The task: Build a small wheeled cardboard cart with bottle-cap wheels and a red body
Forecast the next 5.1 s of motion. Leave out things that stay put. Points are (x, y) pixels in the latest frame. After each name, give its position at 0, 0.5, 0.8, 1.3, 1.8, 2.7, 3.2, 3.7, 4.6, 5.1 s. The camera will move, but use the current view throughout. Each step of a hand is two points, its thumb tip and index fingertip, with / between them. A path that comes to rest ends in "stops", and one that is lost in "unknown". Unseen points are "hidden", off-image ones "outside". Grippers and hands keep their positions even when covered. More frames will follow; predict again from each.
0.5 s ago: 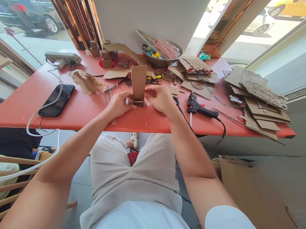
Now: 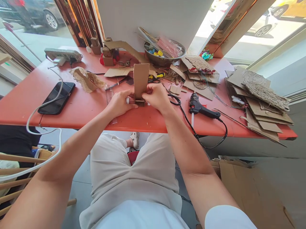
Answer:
red and brown cardboard strip: (141, 81) (139, 80) (153, 64) (144, 72) (143, 79) (147, 111) (146, 143) (145, 138) (140, 91) (136, 92)
left hand: (135, 106)/(137, 97) (136, 107)/(136, 99) (138, 107)/(136, 90) (144, 95)/(139, 91) (140, 99)/(137, 98) (149, 109)/(143, 107) (159, 141)/(148, 128) (145, 129)/(134, 137) (151, 62)/(134, 80) (145, 63)/(128, 83)
right hand: (142, 96)/(139, 97) (140, 95)/(136, 95) (145, 82)/(143, 82) (141, 95)/(140, 93) (143, 98)/(141, 99) (151, 107)/(149, 112) (150, 123)/(143, 128) (142, 127)/(150, 135) (141, 69)/(151, 82) (137, 67)/(146, 87)

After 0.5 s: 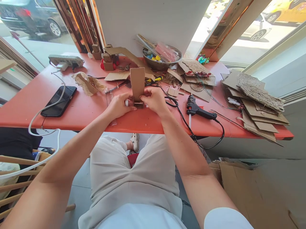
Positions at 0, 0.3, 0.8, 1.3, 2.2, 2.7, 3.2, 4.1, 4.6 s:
red and brown cardboard strip: (138, 83) (150, 69) (142, 76) (140, 83) (145, 113) (144, 144) (143, 138) (139, 93) (135, 94)
left hand: (135, 109)/(135, 101) (137, 109)/(135, 93) (142, 97)/(138, 93) (138, 101)/(135, 100) (147, 111)/(141, 109) (156, 140)/(146, 129) (144, 130)/(133, 138) (148, 67)/(133, 84) (143, 68)/(127, 86)
right hand: (139, 98)/(135, 98) (143, 86)/(141, 86) (139, 97)/(138, 96) (141, 100)/(139, 102) (149, 109)/(147, 114) (148, 124)/(141, 129) (140, 127)/(148, 136) (139, 73)/(149, 86) (135, 72)/(144, 90)

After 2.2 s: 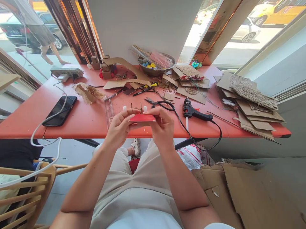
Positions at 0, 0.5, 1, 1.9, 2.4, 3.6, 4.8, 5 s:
red and brown cardboard strip: (142, 118) (143, 149) (142, 144) (136, 100) (132, 101) (149, 81) (142, 104) (142, 105)
left hand: (143, 117)/(139, 115) (154, 145)/(145, 134) (142, 135)/(132, 144) (143, 76)/(130, 91) (138, 77)/(125, 94) (137, 93)/(136, 95) (134, 114)/(136, 110) (134, 114)/(136, 109)
right hand: (146, 114)/(144, 119) (146, 129)/(139, 134) (137, 133)/(147, 141) (135, 81)/(145, 92) (131, 81)/(141, 97) (142, 84)/(143, 88) (136, 102)/(132, 106) (134, 102)/(133, 107)

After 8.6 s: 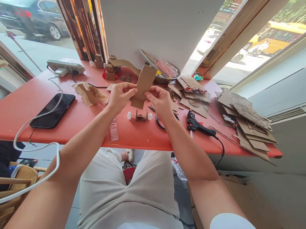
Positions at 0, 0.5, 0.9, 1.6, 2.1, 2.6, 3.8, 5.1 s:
red and brown cardboard strip: (143, 86) (144, 88) (143, 89) (144, 90) (143, 93) (141, 101) (142, 102) (144, 99)
left hand: (137, 90)/(135, 89) (141, 93)/(136, 91) (139, 94)/(136, 91) (141, 94)/(134, 93) (136, 72)/(134, 98) (151, 98)/(140, 104) (148, 95)/(138, 99) (146, 82)/(138, 99)
right hand: (140, 93)/(142, 90) (140, 93)/(143, 91) (139, 94)/(142, 91) (142, 94)/(146, 94) (147, 96)/(149, 99) (141, 97)/(138, 96) (139, 91)/(142, 97) (148, 84)/(149, 99)

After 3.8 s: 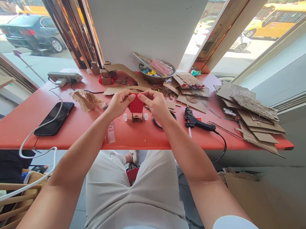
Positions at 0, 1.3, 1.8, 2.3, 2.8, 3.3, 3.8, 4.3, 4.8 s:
red and brown cardboard strip: (136, 104) (137, 100) (137, 100) (135, 99) (145, 91) (142, 96) (131, 86) (131, 87) (133, 90)
black scissors: (161, 119) (161, 119) (161, 119) (161, 119) (161, 119) (161, 119) (156, 115) (165, 107) (155, 113)
left hand: (140, 96)/(132, 101) (137, 84)/(132, 100) (135, 87)/(137, 95) (134, 88)/(135, 96) (135, 91)/(135, 86) (140, 103)/(143, 94) (130, 88)/(130, 87) (128, 86)/(128, 86) (132, 89)/(130, 89)
right hand: (131, 93)/(136, 99) (137, 86)/(142, 100) (139, 87)/(134, 96) (131, 100)/(130, 93) (147, 80)/(140, 88) (137, 95)/(132, 102) (159, 115)/(158, 116) (156, 113)/(162, 115) (145, 118)/(151, 116)

